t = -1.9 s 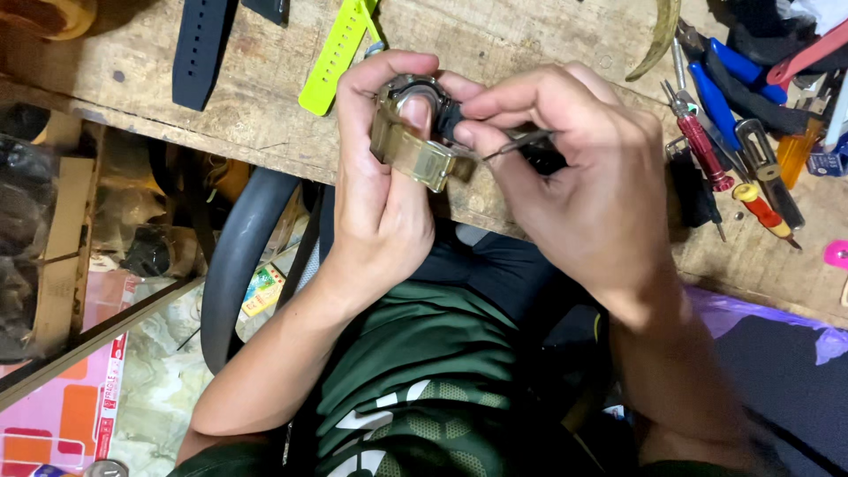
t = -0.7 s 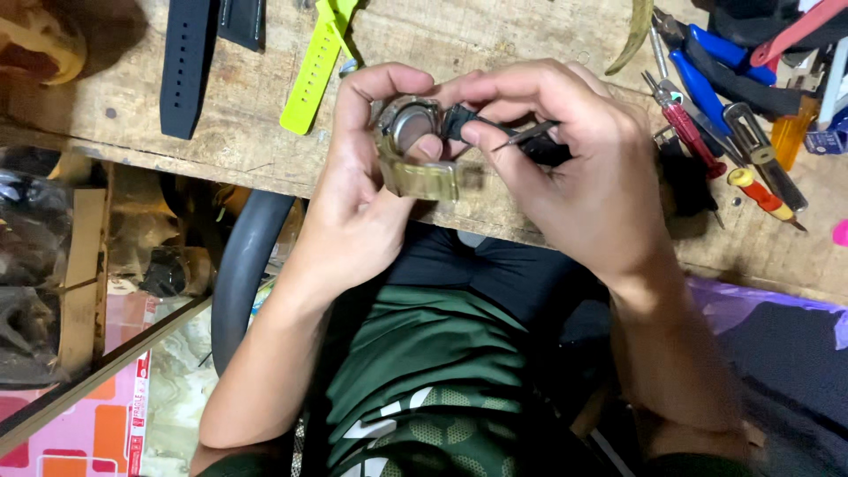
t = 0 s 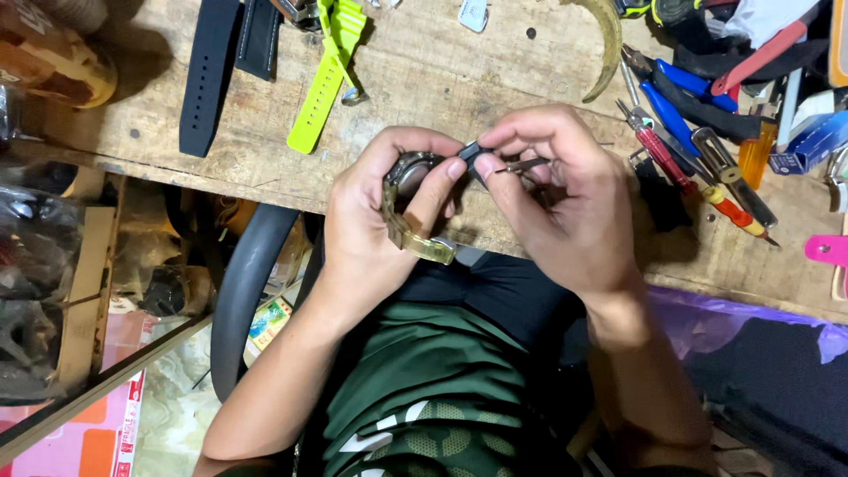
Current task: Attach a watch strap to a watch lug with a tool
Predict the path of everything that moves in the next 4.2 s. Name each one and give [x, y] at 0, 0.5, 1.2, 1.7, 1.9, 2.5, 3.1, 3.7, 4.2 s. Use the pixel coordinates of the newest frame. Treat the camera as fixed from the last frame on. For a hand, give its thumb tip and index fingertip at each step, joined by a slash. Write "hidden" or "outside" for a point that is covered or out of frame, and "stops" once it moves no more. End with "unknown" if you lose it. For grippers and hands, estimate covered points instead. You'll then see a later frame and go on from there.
watch with translucent yellowish strap: [411, 179] [415, 184] [416, 191] [417, 186] [416, 184] [412, 184] [405, 160] [421, 142] [430, 135]
black perforated watch strap: [485, 174] [492, 188] [504, 215] [505, 207] [504, 205] [499, 195] [503, 178] [508, 163] [540, 183]
thin metal spring bar tool: [525, 164] [523, 170] [517, 174] [524, 166] [522, 162] [523, 158] [537, 148] [545, 150] [544, 166]
left hand: [459, 167]/[457, 157] [464, 177]/[456, 175] [463, 188]/[456, 182] [463, 180]/[456, 180] [461, 183]/[454, 179] [456, 179]/[449, 175] [423, 161]/[427, 94] [433, 141]/[454, 102] [433, 157]/[433, 110]
right hand: [485, 161]/[488, 144] [493, 176]/[501, 160] [498, 176]/[491, 171] [495, 168]/[492, 157] [495, 169]/[490, 156] [493, 163]/[492, 148] [503, 147]/[499, 131] [513, 149]/[524, 126] [510, 161]/[518, 142]

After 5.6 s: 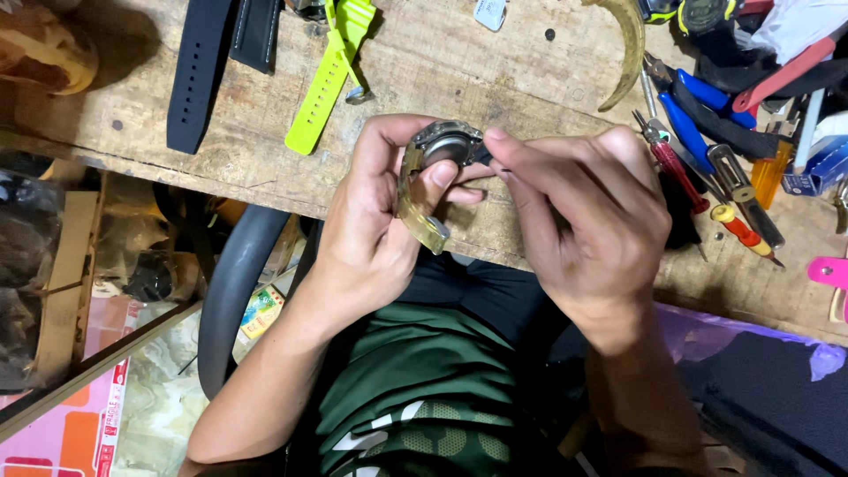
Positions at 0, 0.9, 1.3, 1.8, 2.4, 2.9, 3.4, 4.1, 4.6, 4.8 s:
watch with translucent yellowish strap: [443, 147] [431, 145] [429, 144] [427, 142] [428, 143] [436, 145] [437, 159] [439, 170] [445, 174] [444, 176]
black perforated watch strap: [485, 154] [499, 176] [499, 178] [496, 180] [492, 187] [484, 174] [518, 192] [526, 168] [557, 177] [552, 172]
thin metal spring bar tool: hidden hidden hidden [489, 173] [482, 178] [493, 187] [506, 187] [518, 196] [532, 198] [528, 197]
left hand: [447, 173]/[438, 142] [438, 160]/[432, 142] [438, 156]/[437, 146] [435, 155]/[426, 141] [433, 151]/[428, 147] [446, 156]/[453, 117] [468, 172]/[451, 138] [464, 174]/[449, 139] [477, 173]/[471, 148] [474, 174]/[469, 149]
right hand: [508, 150]/[496, 147] [449, 168]/[469, 131] [458, 169]/[473, 138] [467, 178]/[458, 131] [457, 186]/[458, 141] [473, 197]/[464, 128] [468, 188]/[480, 150] [521, 208]/[539, 164] [524, 192]/[525, 177] [516, 188]/[519, 178]

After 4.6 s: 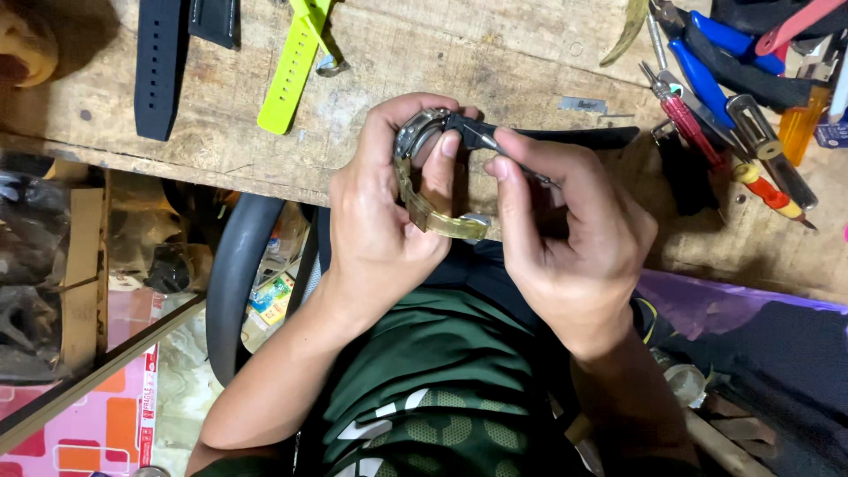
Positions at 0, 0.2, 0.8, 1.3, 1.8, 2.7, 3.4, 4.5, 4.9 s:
black perforated watch strap: [543, 136] [538, 131] [525, 136] [535, 123] [533, 125] [524, 118] [469, 137] [503, 131] [462, 135]
thin metal spring bar tool: [519, 163] [515, 162] [595, 187] [490, 148] [489, 147] [471, 136] [473, 133] [470, 134] [459, 127]
right hand: [511, 157]/[510, 140] [501, 154]/[503, 141] [556, 168]/[558, 149] [494, 149]/[487, 137] [491, 146]/[488, 138] [492, 146]/[483, 136] [508, 141]/[492, 141] [507, 142]/[487, 150] [499, 157]/[507, 183]

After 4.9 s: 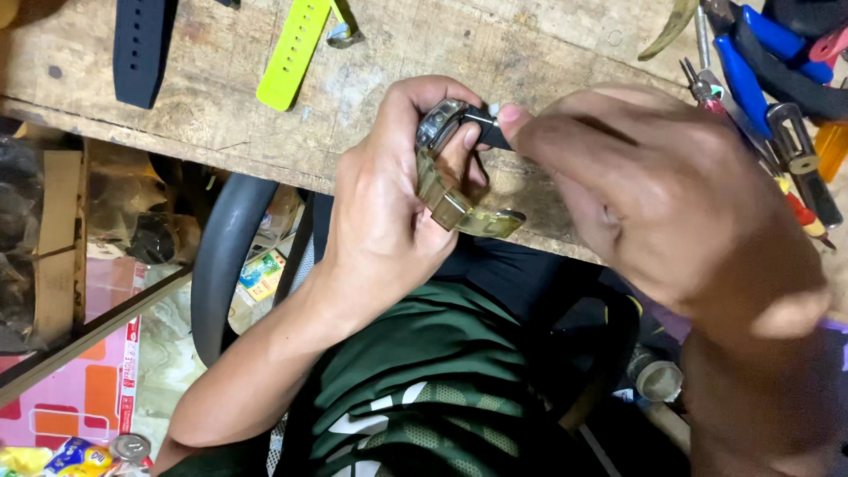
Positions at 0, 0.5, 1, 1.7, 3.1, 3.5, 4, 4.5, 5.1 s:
watch with translucent yellowish strap: [437, 130] [428, 124] [427, 121] [415, 115] [415, 116] [416, 115] [412, 106] [419, 95] [419, 102]
black perforated watch strap: [490, 130] [478, 124] [546, 114] [478, 112] [539, 97] [546, 102] [564, 92] [550, 80] [540, 96]
thin metal spring bar tool: [492, 122] [481, 120] [476, 116] [486, 112] [465, 108] [480, 112] [485, 100] [477, 91] [469, 94]
left hand: [472, 134]/[468, 108] [474, 127]/[466, 101] [474, 121]/[464, 95] [467, 115]/[464, 87] [462, 117]/[455, 91] [468, 113]/[463, 82] [469, 114]/[463, 77] [448, 108]/[470, 72] [446, 109]/[470, 74]
right hand: [538, 161]/[537, 188] [505, 137]/[517, 169] [517, 137]/[499, 144] [522, 99]/[500, 115] [492, 117]/[488, 125] [490, 129]/[490, 108] [524, 111]/[498, 94] [506, 99]/[494, 77] [517, 119]/[486, 88]

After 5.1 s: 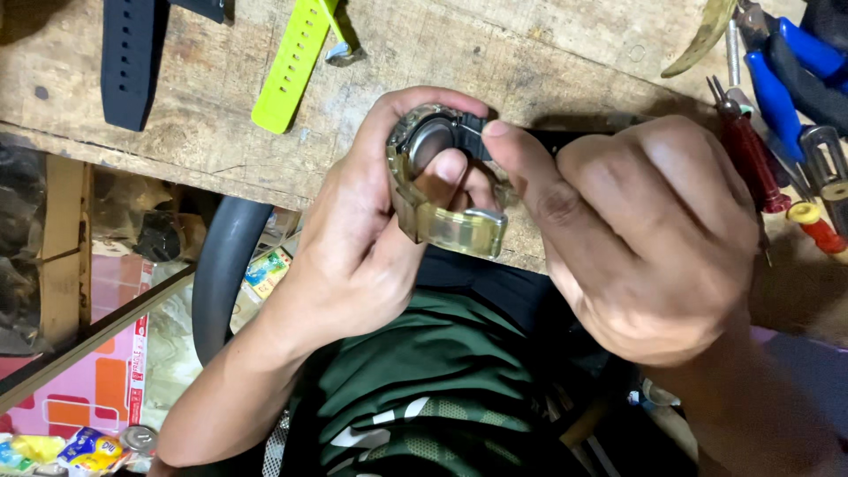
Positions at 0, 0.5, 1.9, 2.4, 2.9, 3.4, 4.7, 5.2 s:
watch with translucent yellowish strap: [424, 143] [418, 154] [424, 154] [423, 160] [496, 162] [609, 199] [749, 192] [734, 227]
black perforated watch strap: [556, 140] [576, 148] [619, 165] [623, 167] [643, 176] [716, 200] [763, 263] [674, 314]
thin metal spring bar tool: [478, 133] [468, 144] [534, 184] [488, 187] [809, 163] [757, 233] [823, 291] outside
left hand: [453, 157]/[480, 109] [451, 177]/[472, 122] [439, 189]/[469, 105] [440, 200]/[470, 116] [531, 188]/[546, 116] [555, 183]/[616, 66] [691, 286]/[718, 190] [689, 297]/[745, 171]
right hand: [531, 163]/[497, 126] [484, 180]/[486, 147] [561, 197]/[563, 182] [515, 205]/[513, 184] [757, 217]/[703, 165] [671, 204]/[684, 202] [751, 269]/[822, 226] [758, 288]/[774, 244]

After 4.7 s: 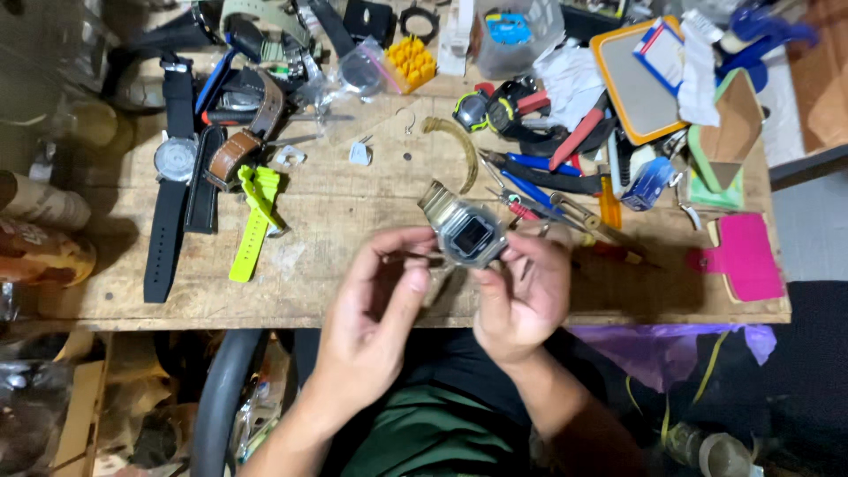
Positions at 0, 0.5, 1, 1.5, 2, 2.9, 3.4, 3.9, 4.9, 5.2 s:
watch with translucent yellowish strap: [469, 235] [432, 247] [422, 263] [401, 256] [399, 263] [394, 262] stops
black perforated watch strap: [496, 265] [435, 295] [423, 317] [412, 335] [390, 286] [348, 311] [360, 321] [363, 330] [358, 333] [357, 334]
thin metal spring bar tool: [527, 269] [505, 240] [529, 223] [473, 259] [465, 254] [455, 244] [432, 259] [414, 242] [403, 241] [401, 243]
left hand: [419, 274]/[427, 236] [406, 275]/[417, 225] [390, 266]/[433, 223] [381, 256]/[390, 244] [404, 291]/[407, 241] [405, 280]/[389, 247] [406, 275]/[385, 250] [405, 272]/[382, 246] [403, 267]/[379, 252] [403, 269]/[376, 255]
right hand: [487, 269]/[513, 240] [473, 272]/[473, 251] [481, 247]/[482, 225] [437, 255]/[439, 253] [446, 260]/[444, 270] [446, 251]/[450, 213] [407, 275]/[411, 265] [421, 239]/[420, 234] [422, 241]/[420, 243] [418, 240]/[417, 247]

